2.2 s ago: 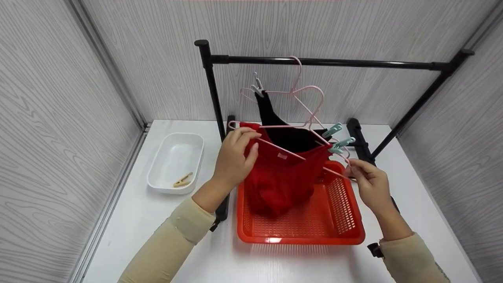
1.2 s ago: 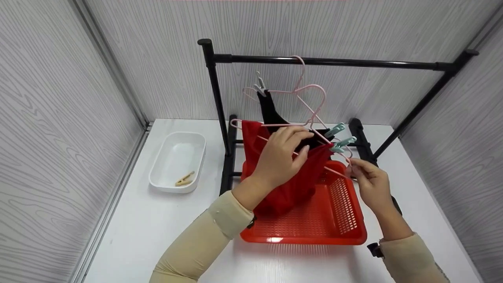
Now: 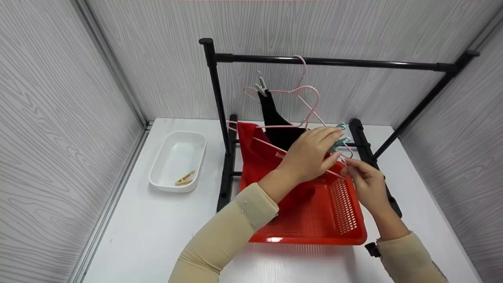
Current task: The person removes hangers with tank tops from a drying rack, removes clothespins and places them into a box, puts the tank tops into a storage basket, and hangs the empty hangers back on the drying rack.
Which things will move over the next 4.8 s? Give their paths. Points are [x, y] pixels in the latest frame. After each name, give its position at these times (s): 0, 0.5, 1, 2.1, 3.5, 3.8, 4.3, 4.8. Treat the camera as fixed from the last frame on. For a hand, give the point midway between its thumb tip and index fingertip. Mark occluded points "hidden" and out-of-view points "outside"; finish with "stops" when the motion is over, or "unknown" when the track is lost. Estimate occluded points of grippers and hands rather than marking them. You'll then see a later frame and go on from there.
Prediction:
red tank top: [269, 165] [266, 164] [266, 164] [266, 165] [266, 165] [265, 166] [290, 189] [285, 180]
teal clothespin: [340, 144] [340, 144] [339, 145] [338, 146] [337, 143] [333, 144] [322, 144] [293, 141]
left hand: [338, 138] [337, 141] [336, 143] [338, 143] [336, 140] [334, 140] [321, 142] [292, 139]

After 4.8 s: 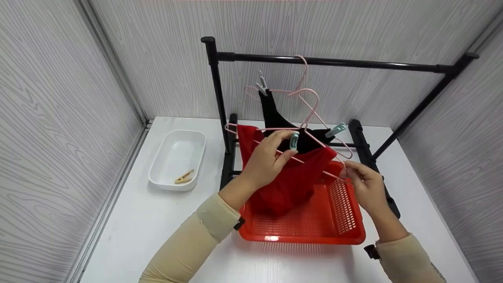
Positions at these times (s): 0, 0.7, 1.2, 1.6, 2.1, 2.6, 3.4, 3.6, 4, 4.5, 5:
teal clothespin: [294, 141] [245, 134] [217, 141] [198, 149] [186, 156] [184, 160] [184, 167] [186, 168] [184, 171] hidden hidden
left hand: [292, 138] [243, 131] [216, 138] [198, 144] [186, 152] [184, 156] [182, 166] [182, 167] [181, 168] [180, 168] [183, 165]

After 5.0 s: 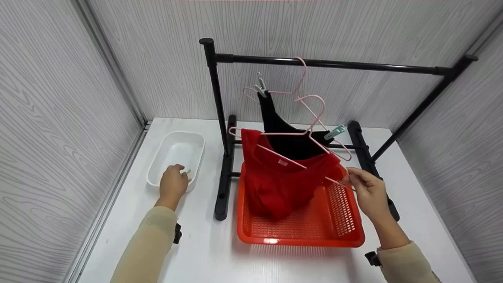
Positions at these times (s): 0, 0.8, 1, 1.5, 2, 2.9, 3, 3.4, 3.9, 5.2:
left hand: [182, 166] [196, 155] [200, 151] [216, 145] [228, 136] [247, 131] [249, 131] [252, 132] [251, 135] [234, 128]

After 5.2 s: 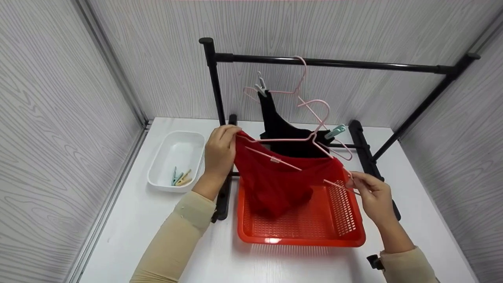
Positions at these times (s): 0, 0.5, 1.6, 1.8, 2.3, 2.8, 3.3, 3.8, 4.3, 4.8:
red tank top: [280, 178] [278, 176] [282, 186] [283, 189] [285, 192] stops
left hand: [235, 127] [224, 126] [237, 150] [242, 155] [255, 169] [266, 184] [268, 197] [271, 198] [269, 186] [264, 161]

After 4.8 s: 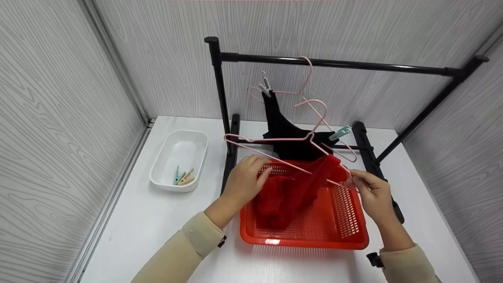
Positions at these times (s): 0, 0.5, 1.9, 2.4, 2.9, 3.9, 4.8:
pink wire hanger: [310, 137] [310, 137] [306, 141] [307, 141] [307, 142] [303, 141] [294, 139]
left hand: [267, 162] [258, 140] [254, 141] [255, 142] [255, 143] [252, 144] [246, 144]
right hand: [347, 171] [347, 172] [347, 172] [350, 166] [344, 157] [333, 157] [354, 160]

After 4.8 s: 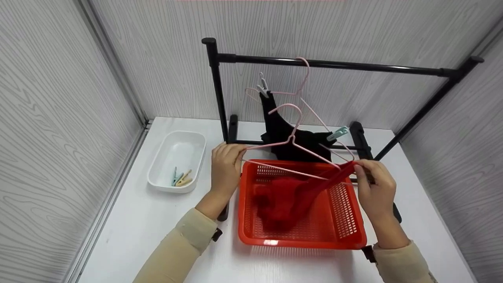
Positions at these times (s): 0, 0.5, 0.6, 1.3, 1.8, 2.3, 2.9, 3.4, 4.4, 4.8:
pink wire hanger: [292, 140] [289, 138] [288, 137] [282, 134] [278, 130] [280, 131] [281, 132] stops
left hand: [244, 145] [241, 143] [241, 143] [236, 142] [232, 140] [234, 141] [236, 142] stops
right hand: [351, 161] [358, 163] [359, 163] [362, 167] [361, 169] [345, 175] [317, 186] [305, 196] [309, 194] [326, 181]

